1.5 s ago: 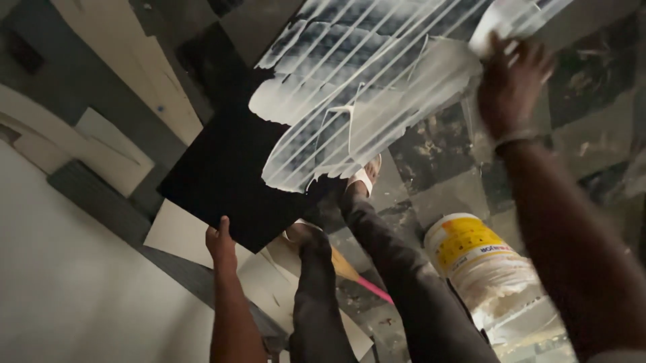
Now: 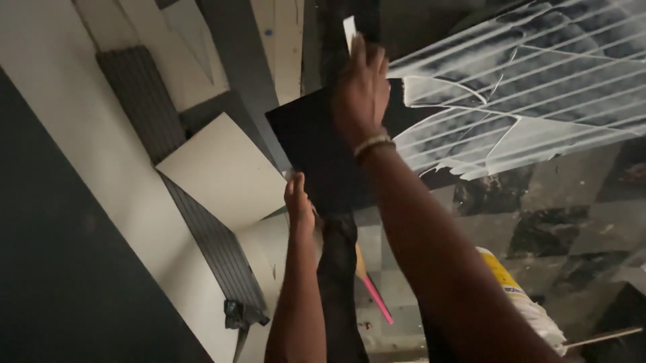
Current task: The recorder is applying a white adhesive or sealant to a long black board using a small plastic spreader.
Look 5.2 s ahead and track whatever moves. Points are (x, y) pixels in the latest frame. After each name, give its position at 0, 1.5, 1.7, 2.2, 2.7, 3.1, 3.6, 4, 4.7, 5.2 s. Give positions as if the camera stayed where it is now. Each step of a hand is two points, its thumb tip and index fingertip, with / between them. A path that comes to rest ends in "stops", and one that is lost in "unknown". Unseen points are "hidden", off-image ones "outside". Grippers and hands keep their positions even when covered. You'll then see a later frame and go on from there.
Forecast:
small white plastic spreader: (350, 33) (499, 101) (372, 135) (365, 95) (340, 121) (304, 94) (472, 73) (340, 108) (379, 117) (370, 141)
long black board with white adhesive: (474, 106) (447, 115) (448, 109) (425, 112) (422, 114) (419, 116) (432, 117) (419, 112) (411, 122) (398, 122)
left hand: (300, 173)/(292, 173) (285, 171)/(296, 171) (273, 177)/(294, 172) (273, 182)/(300, 168) (271, 180)/(302, 160) (276, 181)/(305, 164) (288, 178)/(311, 165) (282, 208)/(308, 186) (278, 225)/(306, 195) (277, 226)/(304, 194)
right hand: (370, 74)/(377, 38) (491, 128)/(503, 110) (374, 159)/(380, 131) (361, 115)/(371, 95) (347, 150)/(341, 127) (305, 118)/(308, 92) (457, 116)/(459, 83) (344, 128)/(347, 107) (388, 139)/(387, 125) (369, 168)/(370, 156)

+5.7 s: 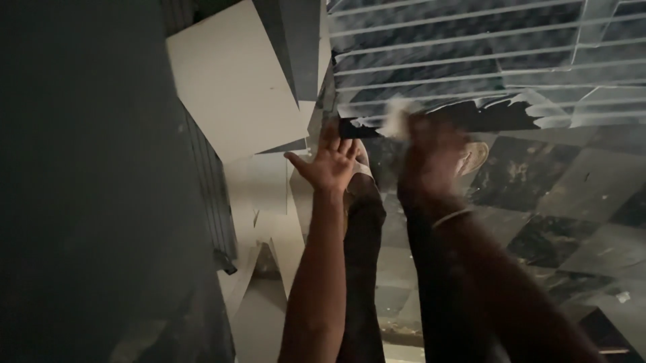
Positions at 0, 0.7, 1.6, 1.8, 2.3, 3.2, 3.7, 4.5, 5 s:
small white plastic spreader: (398, 118) (436, 130) (443, 92) (340, 142) (338, 158) (347, 85) (332, 30) (390, 67) (524, 88)
long black board with white adhesive: (490, 61) (527, 58) (485, 68) (470, 73) (463, 74) (470, 62) (473, 49) (517, 40) (559, 32)
left hand: (284, 150)/(328, 118) (284, 144)/(330, 117) (280, 159)/(325, 127) (282, 163)/(328, 133) (284, 169)/(334, 132) (298, 176)/(339, 144) (288, 173)/(332, 136) (291, 155)/(333, 123) (300, 142)/(334, 123)
right hand: (415, 141)/(409, 110) (463, 149)/(462, 120) (437, 126)/(449, 93) (356, 166)/(357, 133) (352, 182)/(348, 145) (366, 119)/(360, 81) (355, 65)/(335, 28) (418, 90)/(412, 63) (541, 117)/(551, 85)

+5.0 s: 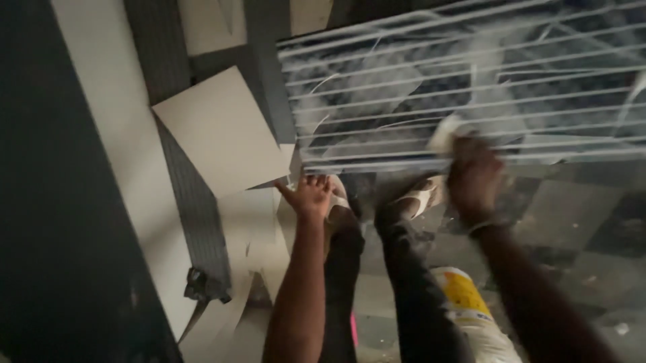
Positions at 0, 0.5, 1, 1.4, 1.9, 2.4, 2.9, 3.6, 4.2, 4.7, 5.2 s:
small white plastic spreader: (445, 135) outside outside outside outside outside outside outside outside outside outside
long black board with white adhesive: (474, 89) outside stops
left hand: (275, 183)/(307, 164) (330, 186)/(361, 178) (261, 85)/(264, 108) (250, 63)/(262, 82) (317, 74)/(297, 70) (477, 179)/(487, 191) (574, 154)/(578, 173) (599, 179)/(594, 201) (625, 178)/(614, 198) outside outside
right hand: (462, 158)/(464, 133) (624, 89)/outside (596, 29)/outside (575, 0)/outside outside outside outside outside outside outside outside

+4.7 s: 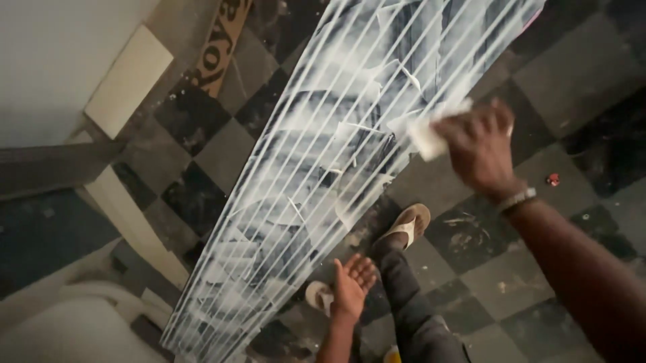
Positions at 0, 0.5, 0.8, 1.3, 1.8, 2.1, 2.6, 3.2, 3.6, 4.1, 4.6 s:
small white plastic spreader: (434, 132) (415, 164) outside outside outside outside outside outside outside outside (310, 95)
left hand: (335, 263)/(358, 257) (338, 243)/(363, 234) (364, 207)/(392, 196) (380, 172)/(417, 159) (413, 139)/(448, 122) (439, 103)/(466, 95) (439, 97)/(460, 96) (436, 100)/(459, 92) (453, 144)/(472, 138) (361, 310)/(376, 292) (341, 317)/(358, 302)
right hand: (455, 135)/(433, 127) (438, 156)/(417, 141) outside outside outside outside outside outside outside outside (336, 114)/(314, 93)

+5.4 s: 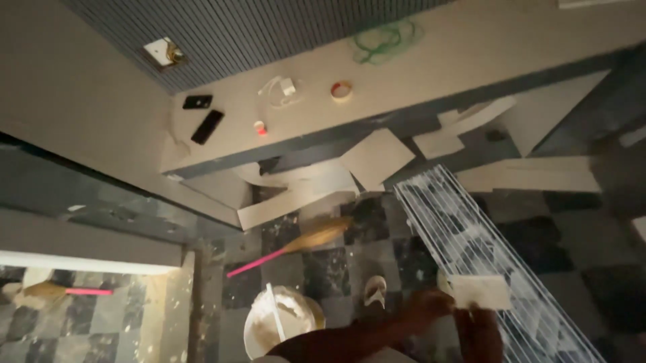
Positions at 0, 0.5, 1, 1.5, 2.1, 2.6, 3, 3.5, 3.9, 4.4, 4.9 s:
small white plastic spreader: (478, 292) (394, 200) (343, 89) (343, 96) hidden hidden hidden hidden hidden hidden hidden
left hand: (451, 308)/(452, 306) (377, 225)/(377, 225) (331, 104)/(331, 104) (319, 104)/(326, 109) (501, 163)/(538, 180) outside (335, 249)/(355, 292) (375, 300)/(364, 309) (404, 328)/(383, 328) (382, 344)/(369, 335) unknown
right hand: (459, 314)/(463, 303) (441, 285)/(438, 272) (419, 326)/(423, 317) (423, 265)/(433, 267) (463, 177)/(498, 167) outside (306, 308)/(348, 317) (341, 312)/(377, 329) (346, 286)/(376, 326) (337, 294)/(372, 340) outside

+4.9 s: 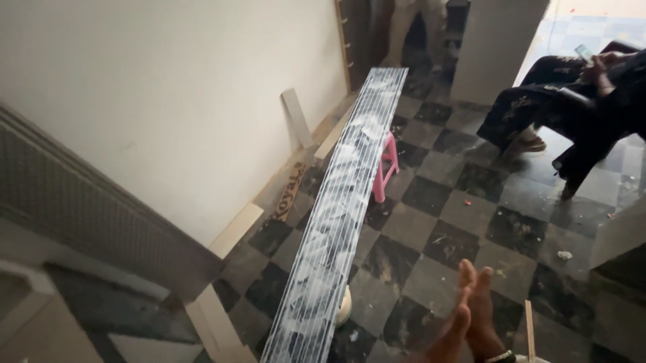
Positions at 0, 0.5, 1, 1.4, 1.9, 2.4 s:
long black board with white adhesive: (340, 197) (340, 197) (340, 197) (340, 197) (322, 319) (323, 314)
right hand: (482, 274)/(458, 264) (425, 293)/(414, 289) (378, 325)/(382, 335) (346, 333)/(342, 344) (346, 331)/(330, 342) (323, 356)/(328, 350)

